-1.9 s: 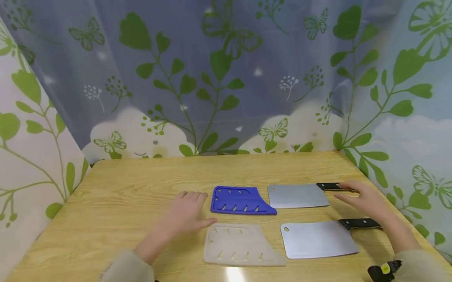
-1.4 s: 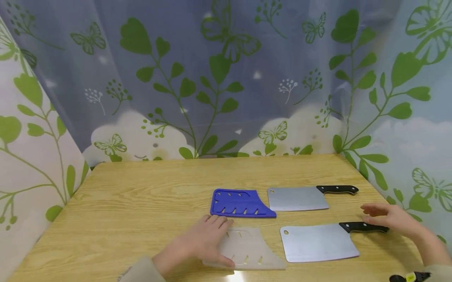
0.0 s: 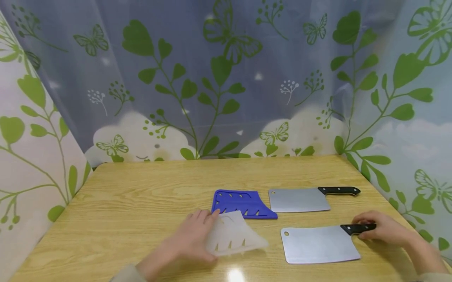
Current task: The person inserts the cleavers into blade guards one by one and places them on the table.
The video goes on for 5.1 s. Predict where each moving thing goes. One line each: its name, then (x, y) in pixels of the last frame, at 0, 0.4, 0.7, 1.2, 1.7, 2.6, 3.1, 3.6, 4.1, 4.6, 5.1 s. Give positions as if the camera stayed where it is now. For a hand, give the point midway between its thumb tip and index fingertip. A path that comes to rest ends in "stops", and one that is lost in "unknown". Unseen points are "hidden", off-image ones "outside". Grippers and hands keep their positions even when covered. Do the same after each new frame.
translucent white blade guard: (229, 235) (221, 229) (221, 227) (221, 224) (223, 224) (222, 226) (223, 225) (219, 222) (211, 221) (207, 229) (206, 231)
large black-handled steel cleaver: (332, 242) (334, 240) (329, 233) (305, 210) (291, 208) (290, 206) (290, 208) (286, 206) (282, 218) (281, 229) (281, 232)
left hand: (219, 229) (210, 223) (209, 221) (210, 220) (210, 219) (210, 220) (211, 220) (207, 218) (199, 215) (197, 220) (197, 223)
right hand: (349, 224) (351, 226) (347, 222) (323, 206) (311, 204) (310, 203) (310, 204) (306, 204) (300, 211) (300, 218) (299, 218)

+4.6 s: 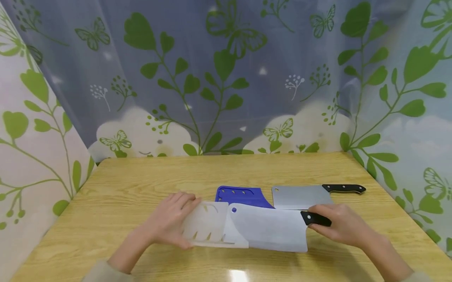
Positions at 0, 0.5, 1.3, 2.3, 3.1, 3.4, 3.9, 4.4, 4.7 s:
translucent white blade guard: (210, 226) (209, 228) (213, 231) (213, 234) (228, 231) (232, 228) (237, 224) (246, 226) (252, 232)
large black-handled steel cleaver: (284, 227) (284, 231) (283, 231) (281, 235) (259, 229) (254, 226) (255, 222) (264, 225) (271, 231)
left hand: (200, 217) (199, 220) (202, 219) (196, 222) (210, 220) (216, 218) (220, 216) (227, 217) (232, 222)
right hand: (304, 217) (303, 217) (301, 215) (298, 221) (278, 218) (273, 216) (273, 214) (282, 215) (290, 220)

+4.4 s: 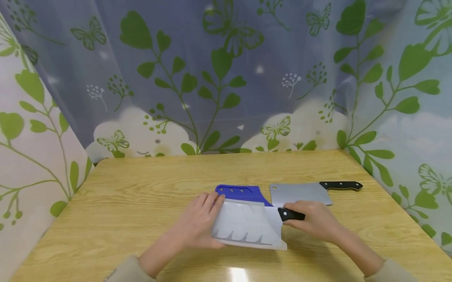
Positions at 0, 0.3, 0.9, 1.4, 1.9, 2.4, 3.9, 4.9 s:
translucent white blade guard: (244, 224) (251, 230) (259, 241) stops
large black-handled steel cleaver: (262, 222) (269, 228) (275, 239) (274, 242) stops
left hand: (225, 216) (231, 220) (239, 234) (239, 237) (240, 237) (233, 218) (231, 197) (229, 193)
right hand: (280, 213) (288, 218) (297, 226) (295, 228) (294, 228) (299, 221) (333, 184) (327, 190)

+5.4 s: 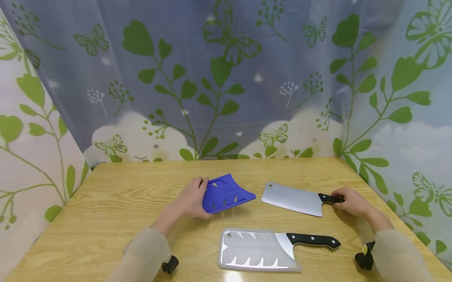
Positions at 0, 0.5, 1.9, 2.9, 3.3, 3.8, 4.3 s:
blue blade guard: (224, 194) (221, 207) (217, 211) (215, 212) (212, 215) (210, 221) (208, 226)
black-handled steel cleaver: (304, 201) (304, 202) (283, 196) (280, 197) (281, 212) (284, 221) (283, 226)
left hand: (212, 193) (206, 205) (204, 208) (202, 208) (200, 211) (199, 214) (198, 217)
right hand: (327, 199) (327, 201) (304, 195) (299, 193) (299, 202) (300, 211) (300, 214)

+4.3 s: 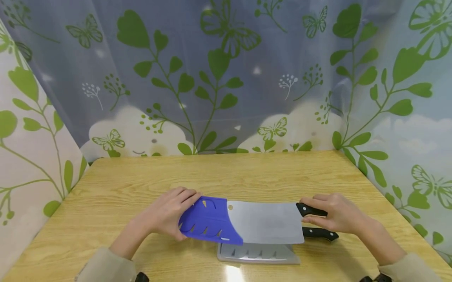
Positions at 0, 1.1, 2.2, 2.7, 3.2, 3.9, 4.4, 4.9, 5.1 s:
blue blade guard: (207, 220) (205, 222) (205, 229) (204, 226) (209, 229) (223, 231) (233, 229) stops
black-handled steel cleaver: (281, 220) (279, 225) (272, 230) (268, 230) (260, 233) (256, 230) (254, 228) stops
left hand: (196, 211) (194, 212) (194, 219) (194, 217) (198, 220) (208, 220) (218, 220) stops
right hand: (299, 208) (298, 212) (288, 217) (285, 216) (279, 222) (275, 220) (268, 218) stops

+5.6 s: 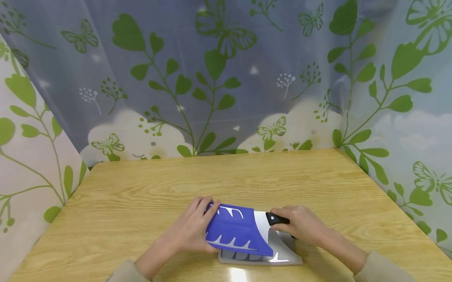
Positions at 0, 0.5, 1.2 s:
blue blade guard: (236, 230) (240, 224) (251, 193)
black-handled steel cleaver: (254, 228) (262, 222) (271, 190)
left hand: (221, 221) (221, 214) (233, 188)
right hand: (268, 217) (277, 210) (301, 184)

